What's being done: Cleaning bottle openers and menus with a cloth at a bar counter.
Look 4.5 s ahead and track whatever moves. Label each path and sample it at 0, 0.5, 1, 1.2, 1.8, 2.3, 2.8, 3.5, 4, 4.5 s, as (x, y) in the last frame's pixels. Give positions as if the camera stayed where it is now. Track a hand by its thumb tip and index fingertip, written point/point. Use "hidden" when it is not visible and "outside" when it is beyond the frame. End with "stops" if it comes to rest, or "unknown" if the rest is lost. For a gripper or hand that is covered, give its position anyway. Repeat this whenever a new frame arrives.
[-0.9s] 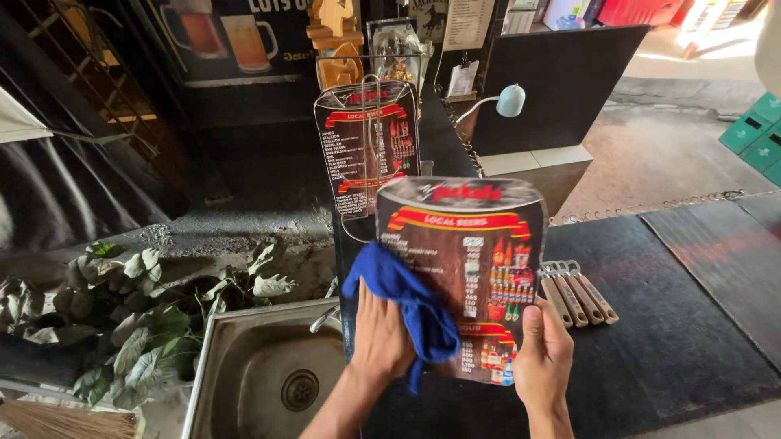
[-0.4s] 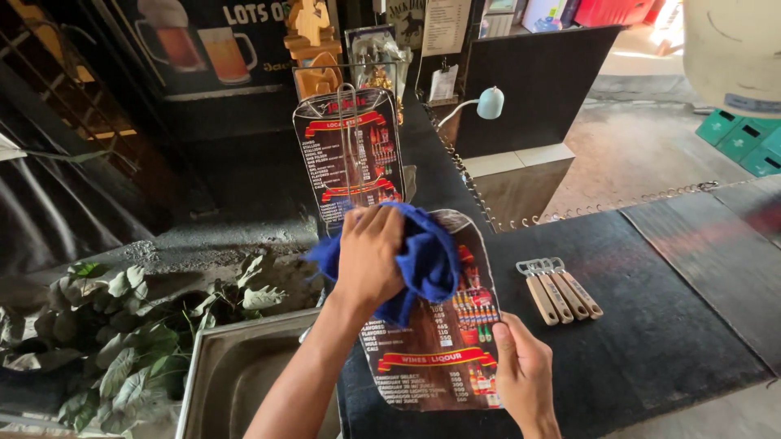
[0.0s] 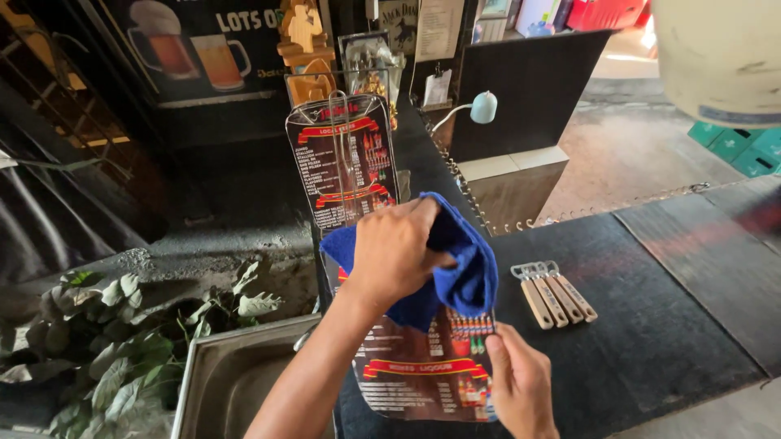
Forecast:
blue cloth: (437, 261) (404, 250) (380, 236) (370, 252) (323, 270) (436, 352) (412, 247) (452, 322) (408, 321) (457, 362)
laminated black and red menu: (425, 323) (424, 340) (404, 325) (405, 334) (417, 310) (436, 279) (420, 317) (434, 307) (464, 286) (473, 268)
left hand: (451, 257)/(426, 223) (400, 222)/(410, 224) (360, 241)/(385, 228) (328, 270)/(359, 253) (271, 248)/(308, 227) (447, 384)/(430, 345) (429, 252)/(391, 208) (472, 352)/(464, 301) (408, 341)/(396, 287) (484, 411)/(480, 370)
right hand: (492, 334)/(486, 324) (448, 332)/(441, 295) (427, 321)/(467, 279) (428, 322)/(479, 274) (452, 314)/(452, 303) (500, 302)/(479, 298) (471, 325)/(451, 321) (504, 321)/(483, 330) (534, 305)/(513, 297) (548, 309)/(530, 292)

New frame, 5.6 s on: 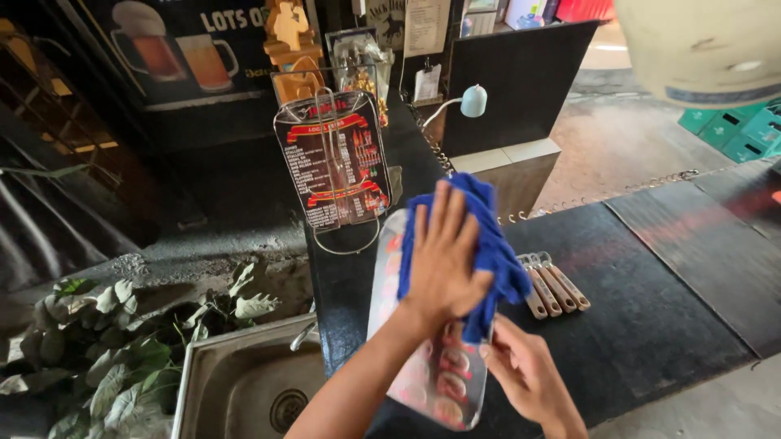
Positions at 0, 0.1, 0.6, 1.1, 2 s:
blue cloth: (473, 250) (457, 241) (421, 283) (451, 360) (503, 342)
laminated black and red menu: (433, 317) (433, 323) (468, 303) (520, 292) (615, 253)
left hand: (491, 271)/(475, 213) (466, 251)/(443, 202) (408, 292)/(392, 248) (441, 354)/(461, 316) (488, 335)/(505, 304)
right hand: (484, 345)/(482, 339) (481, 350)/(475, 321) (524, 325)/(526, 299) (594, 319)/(596, 299) (641, 303)/(646, 295)

